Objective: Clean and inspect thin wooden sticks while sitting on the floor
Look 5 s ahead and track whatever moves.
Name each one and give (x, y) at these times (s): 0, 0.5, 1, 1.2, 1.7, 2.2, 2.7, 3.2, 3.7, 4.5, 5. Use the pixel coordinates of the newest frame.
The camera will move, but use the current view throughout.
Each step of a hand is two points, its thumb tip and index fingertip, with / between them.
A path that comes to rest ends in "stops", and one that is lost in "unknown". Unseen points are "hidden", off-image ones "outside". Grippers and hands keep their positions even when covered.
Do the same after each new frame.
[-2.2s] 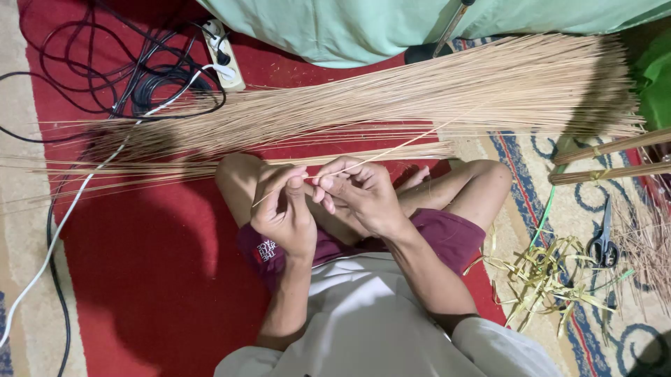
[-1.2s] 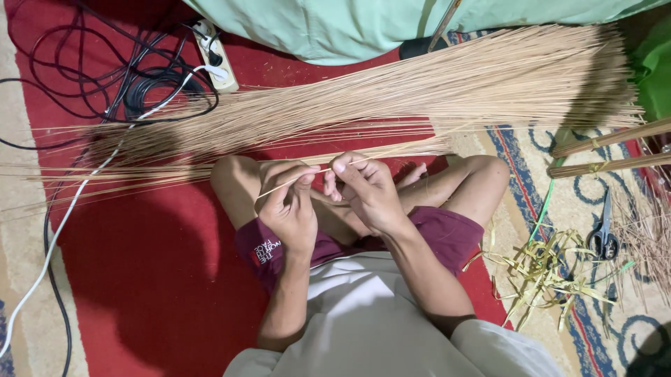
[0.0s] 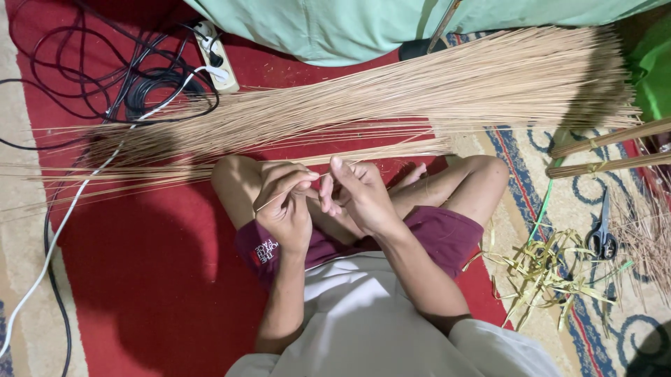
thin wooden stick: (404, 141) (402, 142) (402, 143) (402, 142) (414, 143) (388, 163) (359, 162) (343, 167) (336, 177) (290, 180) (261, 182)
left hand: (308, 174)/(315, 175) (300, 179)/(307, 177) (299, 177)/(308, 176) (303, 176)/(310, 176) (276, 173)/(293, 174) (301, 172)/(321, 176) (286, 168)/(310, 172) (287, 172)/(314, 174) (306, 175)/(332, 183) (303, 172)/(327, 173) (310, 175)/(334, 178)
right hand: (336, 156)/(318, 189) (346, 160)/(317, 184) (335, 169)/(314, 186) (322, 172)/(319, 186) (337, 163)/(330, 156) (347, 164)/(338, 171) (377, 153)/(359, 158) (375, 156)/(363, 162) (371, 166)/(357, 175) (406, 159)/(397, 144) (384, 167)/(375, 173)

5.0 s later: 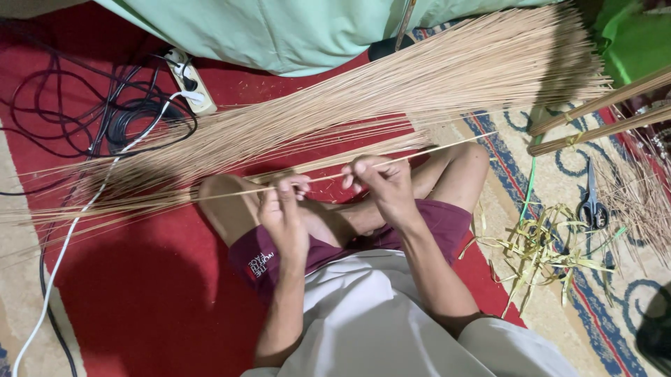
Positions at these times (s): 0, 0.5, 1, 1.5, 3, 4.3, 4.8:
thin wooden stick: (236, 195) (211, 206) (207, 211) (211, 207) (217, 210) (237, 131) (241, 147)
left hand: (282, 182)/(308, 182) (297, 180)/(321, 180) (280, 180)/(307, 178) (281, 180)/(305, 179) (336, 166)/(341, 162) (299, 194)/(262, 143) (240, 144)/(262, 162)
right hand: (356, 165)/(349, 172) (355, 167)/(344, 173) (359, 168)/(349, 167) (383, 160)/(363, 152) (383, 146)/(371, 153) (482, 114)/(464, 114) (479, 119)/(460, 116)

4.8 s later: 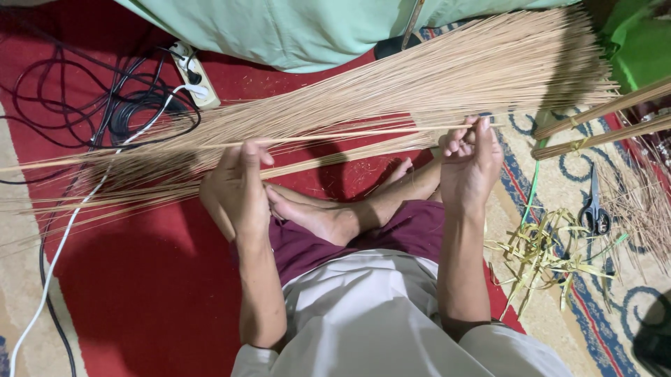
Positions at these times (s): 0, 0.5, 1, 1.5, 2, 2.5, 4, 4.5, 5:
thin wooden stick: (246, 143) (278, 117) (266, 158) (238, 180) (229, 174) (238, 154) hidden hidden hidden
thin wooden stick: hidden hidden hidden hidden hidden hidden (378, 100) (392, 92) (400, 102)
left hand: (246, 140)/(267, 159) (255, 148)/(271, 150) (321, 151)/(334, 126) (318, 159)/(331, 148) (304, 158)/(314, 150) (240, 147)/(252, 152) (280, 139)/(282, 143) (274, 138)/(299, 134) (238, 164)/(261, 156)
right hand: (487, 122)/(467, 119) (480, 118)/(459, 121) (429, 128)/(414, 133) (425, 133)/(411, 139) (451, 131)/(419, 132) (432, 129)/(440, 132) (366, 103)/(361, 110) (364, 100)/(355, 107) (353, 114)/(343, 123)

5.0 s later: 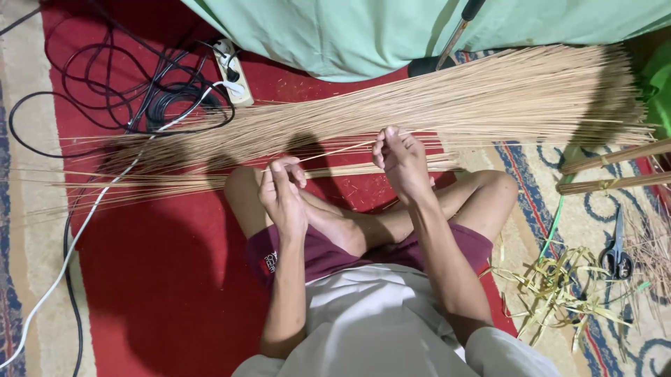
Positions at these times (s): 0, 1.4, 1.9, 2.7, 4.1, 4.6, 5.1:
thin wooden stick: (440, 123) (386, 165) (370, 177) (334, 179) (328, 189) (322, 186) (338, 177)
left hand: (275, 164)/(297, 159) (279, 179)/(304, 178) (295, 176)/(322, 180) (282, 176)/(312, 178) (334, 186)/(350, 188) (311, 182)/(332, 184) (289, 180)/(308, 184)
right hand: (391, 128)/(380, 136) (402, 153)/(382, 157) (384, 164)/(372, 175) (406, 163)/(393, 166) (389, 187)/(378, 189) (413, 189)/(405, 191) (420, 179)/(419, 179)

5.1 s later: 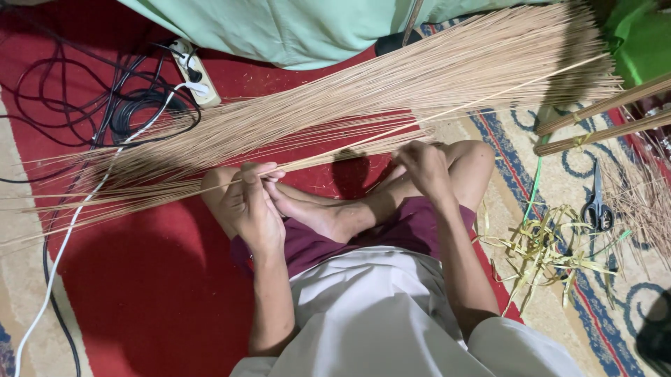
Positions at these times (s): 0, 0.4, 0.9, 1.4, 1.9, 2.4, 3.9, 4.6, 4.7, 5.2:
thin wooden stick: (304, 161) (305, 166) (296, 166) (293, 162) (292, 173) (287, 166) (277, 174) (250, 185) (245, 191) (230, 199)
left hand: (253, 171)/(275, 173) (277, 176)/(295, 171) (255, 178)/(276, 169) (235, 179)/(256, 182) (296, 169)/(311, 163) (273, 165)/(298, 163) (266, 169)/(284, 172) (292, 170)/(311, 167) (309, 171)/(326, 172) (306, 174)/(329, 176)
right hand: (394, 155)/(395, 155) (375, 134)/(360, 152) (364, 156)/(360, 167) (382, 158)/(395, 118) (357, 149)/(352, 160) (390, 156)/(383, 163) (381, 143)/(371, 140) (381, 155)/(374, 156) (366, 162)/(362, 162) (387, 155)/(375, 161)

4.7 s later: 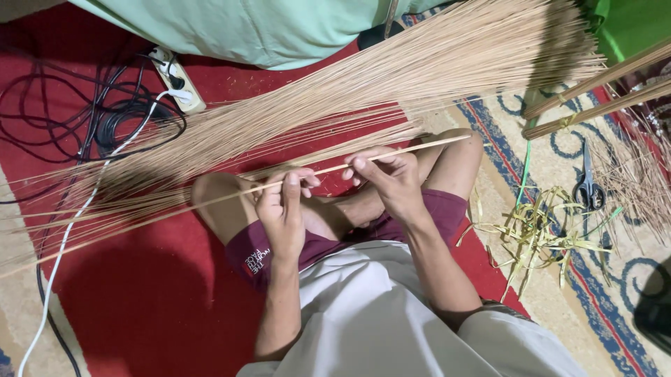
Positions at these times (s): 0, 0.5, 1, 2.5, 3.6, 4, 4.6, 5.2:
thin wooden stick: (231, 196) (216, 205) (200, 199) (195, 220) (202, 215) (207, 224) (207, 216) (202, 225)
left hand: (294, 172)/(312, 171) (290, 175)/(315, 175) (276, 179)/(301, 178) (278, 185)/(303, 177) (270, 182)/(294, 175) (273, 182)/(294, 168) (283, 178)/(302, 167) (278, 180)/(297, 167)
right hand: (352, 159)/(347, 159) (371, 151)/(360, 157) (374, 174)/(358, 163) (374, 148)/(361, 152) (335, 209)/(338, 227) (327, 223)/(331, 233) (344, 165)/(333, 148) (336, 175)/(333, 178)

